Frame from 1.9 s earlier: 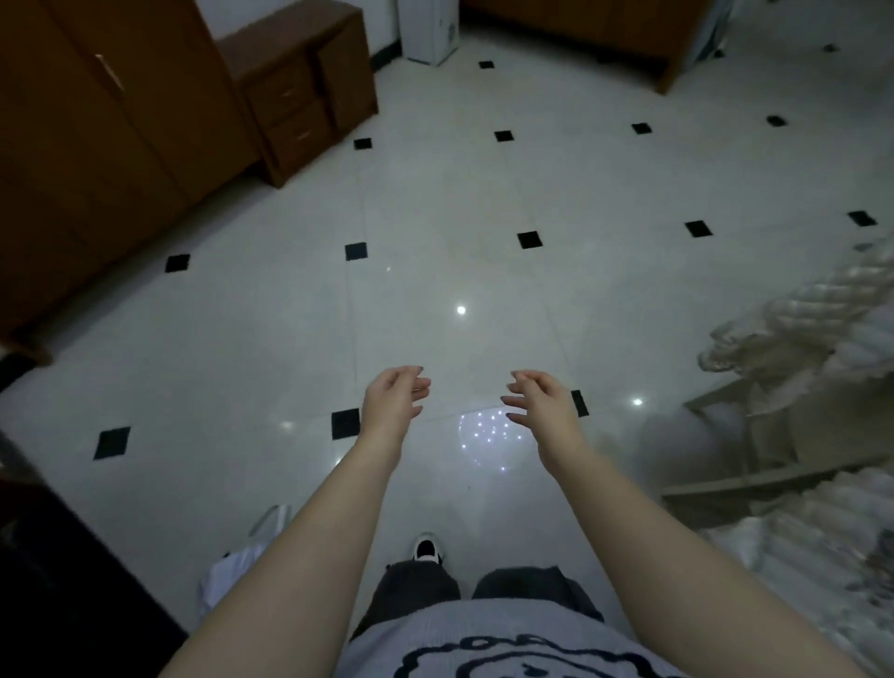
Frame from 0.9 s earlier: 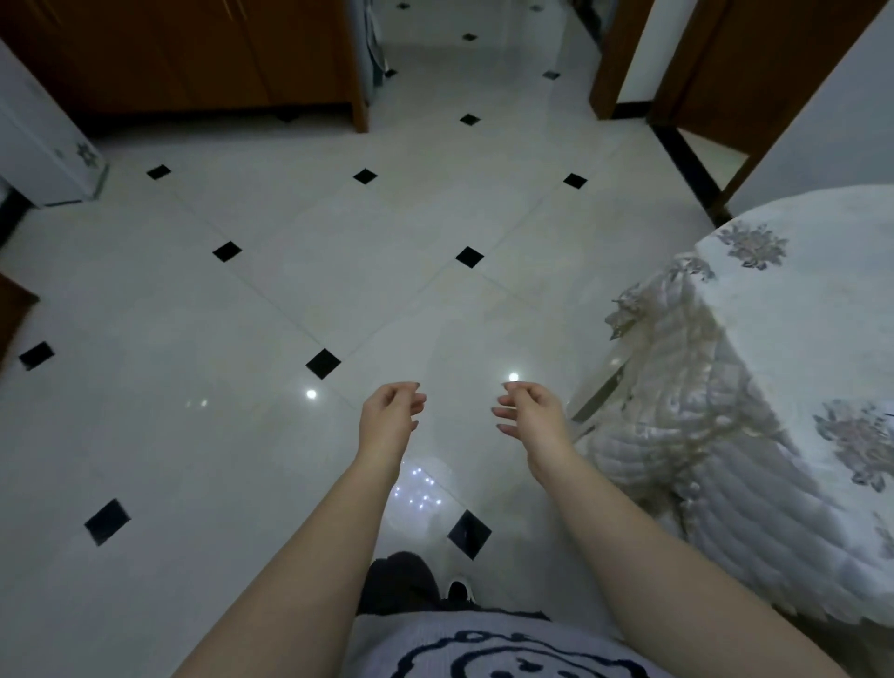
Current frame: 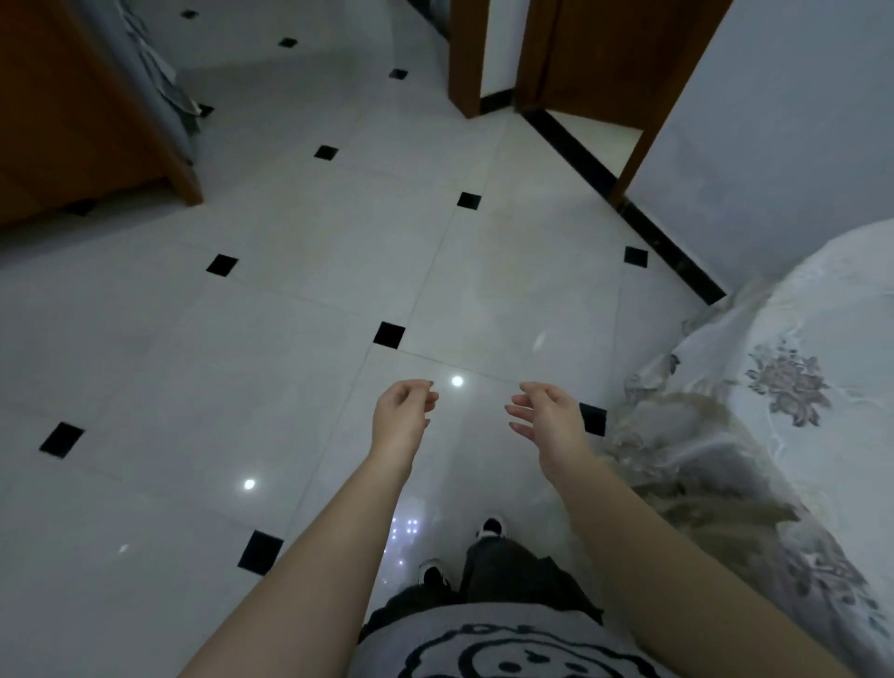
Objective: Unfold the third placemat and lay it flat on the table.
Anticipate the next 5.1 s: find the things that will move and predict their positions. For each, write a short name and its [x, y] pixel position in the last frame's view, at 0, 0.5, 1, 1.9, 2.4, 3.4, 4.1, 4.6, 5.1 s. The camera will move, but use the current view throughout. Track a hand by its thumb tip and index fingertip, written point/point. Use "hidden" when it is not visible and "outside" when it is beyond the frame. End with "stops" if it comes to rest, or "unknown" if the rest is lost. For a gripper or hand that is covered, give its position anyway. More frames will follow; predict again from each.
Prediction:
left hand: [423, 390]/[434, 387] [501, 229]/[510, 232] [646, 174]/[652, 181] [881, 158]/[880, 160] outside outside outside outside outside
right hand: [528, 389]/[519, 390] [598, 265]/[591, 265] [705, 237]/[695, 237] outside/[887, 230] outside outside outside outside outside

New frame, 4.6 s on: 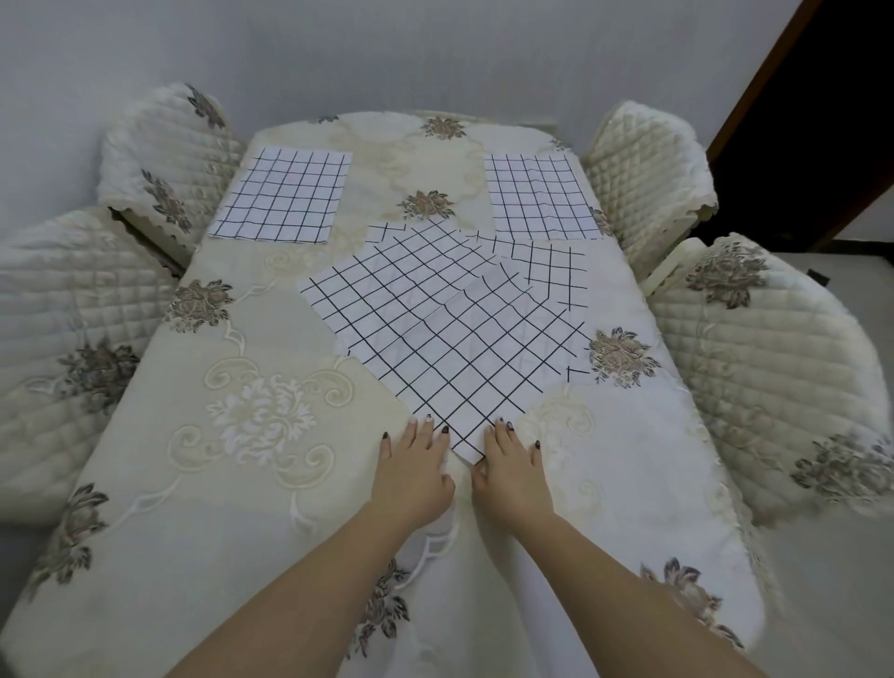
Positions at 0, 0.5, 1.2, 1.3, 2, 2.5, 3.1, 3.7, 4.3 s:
white grid-patterned placemat: [447, 335] [443, 369] [436, 378] [436, 376] [446, 363] [481, 303] [447, 280] [469, 297] [492, 291]
left hand: [444, 467]/[445, 422] [434, 515]/[437, 464] [442, 491]/[451, 491] [438, 469]/[442, 468] [400, 405]/[395, 425] [362, 270]/[370, 263] [351, 245]/[361, 246] [407, 244]/[422, 235] [434, 234]/[455, 222]
right hand: [477, 460]/[490, 420] [480, 500]/[485, 458] [457, 497]/[444, 494] [463, 477]/[453, 472] [572, 326]/[568, 319] [607, 279]/[607, 270] [554, 280]/[550, 275] [527, 320]/[513, 317] [514, 299]/[514, 275]

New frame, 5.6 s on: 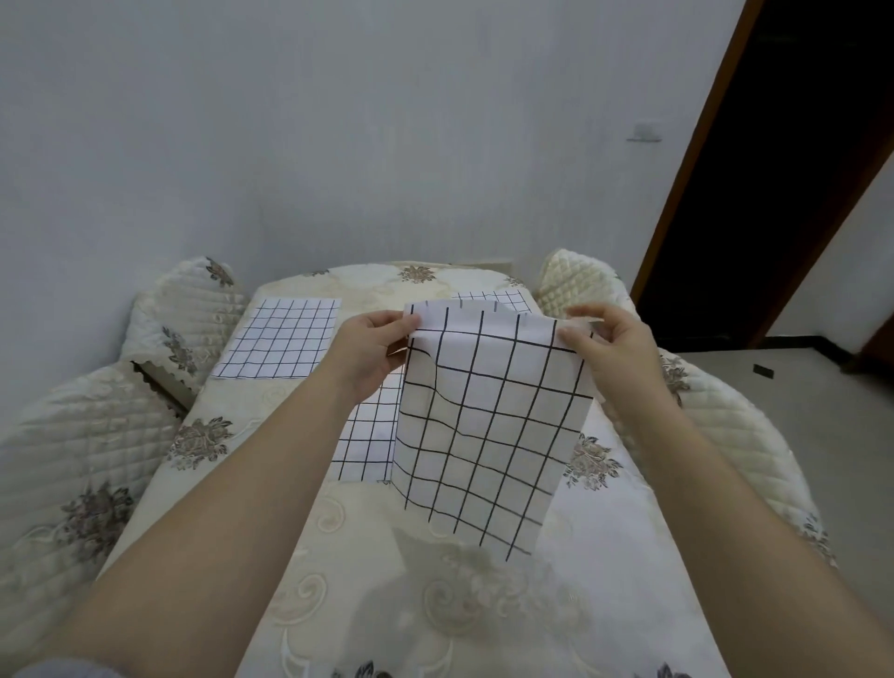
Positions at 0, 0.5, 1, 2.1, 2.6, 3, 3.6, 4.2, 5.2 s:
white grid-patterned placemat: [485, 419] [420, 399] [407, 417] [425, 385] [403, 405] [395, 389] [305, 375] [177, 426] [180, 397]
left hand: [419, 321]/[424, 323] [354, 308]/[349, 316] [412, 315]/[406, 321] [349, 350]/[348, 347] [434, 297]/[430, 291] [396, 258]/[392, 259] [174, 272]/[176, 278] [10, 346]/[4, 334] [32, 286]/[55, 280]
right hand: [558, 328]/[562, 315] [520, 324]/[522, 321] [397, 312]/[399, 298] [510, 268]/[504, 270] [423, 284]/[421, 283] [455, 310]/[470, 305] [398, 279]/[398, 289] [207, 282]/[224, 313] [224, 268]/[244, 298]

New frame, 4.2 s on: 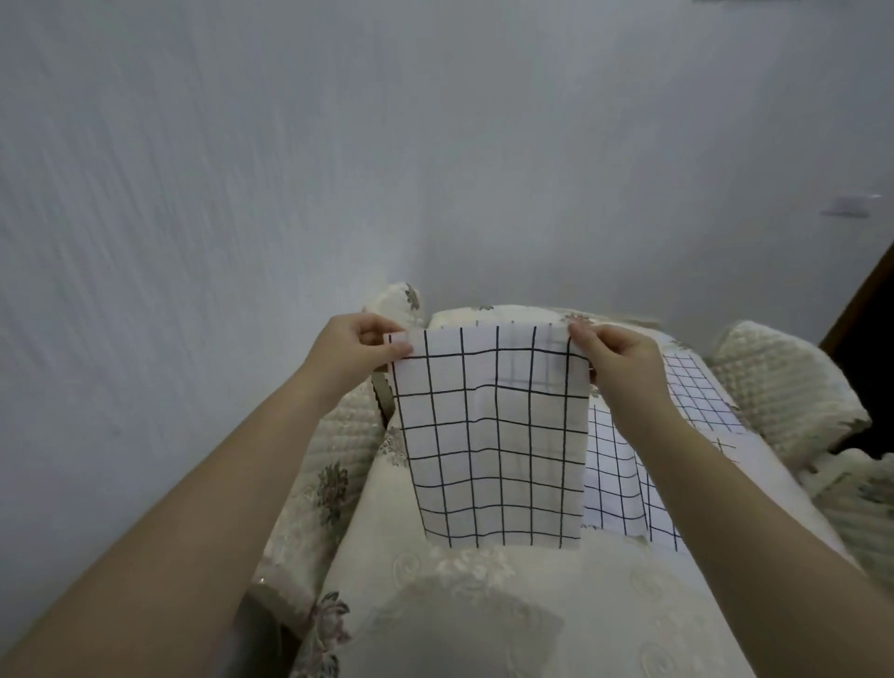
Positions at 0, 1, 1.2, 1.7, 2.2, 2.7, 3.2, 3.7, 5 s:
white grid-patterned placemat: [496, 433] [462, 406] [460, 369] [448, 381] [438, 468] [448, 536] [450, 545] [450, 537] [437, 520]
left hand: [408, 347]/[404, 338] [387, 301]/[398, 298] [383, 275]/[394, 272] [378, 338]/[391, 335] [362, 455]/[374, 454] [366, 550]/[381, 559] [359, 564]/[369, 557] [382, 576]/[376, 575] [363, 542]/[364, 546]
right hand: [571, 323]/[565, 349] [534, 307]/[539, 334] [531, 283]/[534, 308] [521, 350]/[519, 358] [539, 458]/[517, 486] [515, 579]/[509, 577] [521, 596]/[535, 569] [508, 606]/[510, 601] [496, 567]/[497, 582]

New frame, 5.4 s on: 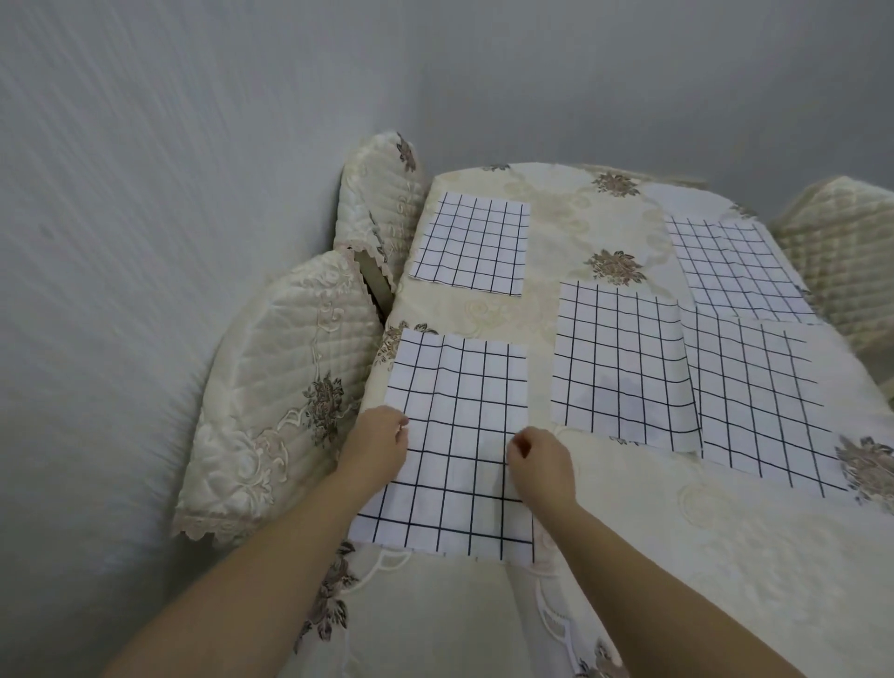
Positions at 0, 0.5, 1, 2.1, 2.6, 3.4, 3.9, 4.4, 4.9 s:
left hand: [403, 424]/[406, 420] [425, 383]/[431, 367] [432, 371]/[412, 350] [415, 505]/[394, 460] [421, 511]/[384, 466] [431, 402]/[447, 405] [433, 289]/[442, 293] [436, 255]/[444, 262] [421, 264]/[417, 256]
right hand: [516, 443]/[510, 450] [449, 369]/[447, 356] [461, 371]/[474, 345] [425, 524]/[442, 508] [470, 529]/[501, 481] [546, 404]/[533, 397] [526, 297]/[519, 295] [517, 267]/[513, 266] [523, 276]/[529, 275]

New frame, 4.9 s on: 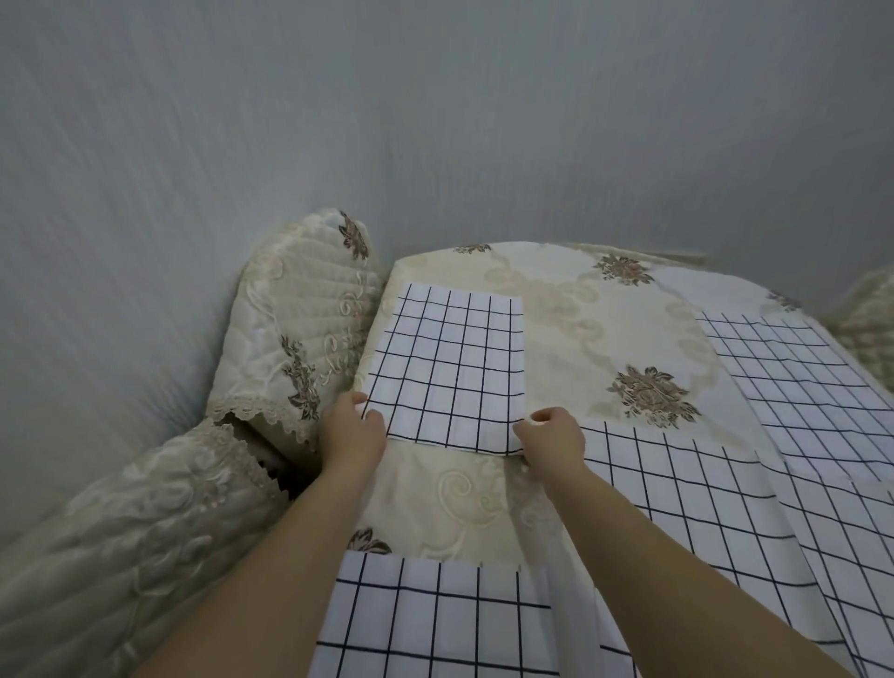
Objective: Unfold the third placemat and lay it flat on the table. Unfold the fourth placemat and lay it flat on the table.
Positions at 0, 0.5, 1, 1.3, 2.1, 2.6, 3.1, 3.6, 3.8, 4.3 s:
left hand: [367, 411]/[361, 392] [379, 419]/[379, 404] [379, 414]/[380, 403] [369, 402]/[384, 415] outside outside unknown
right hand: [526, 424]/[534, 418] [532, 434]/[534, 425] [537, 423]/[534, 429] [561, 409]/[545, 428] outside outside unknown

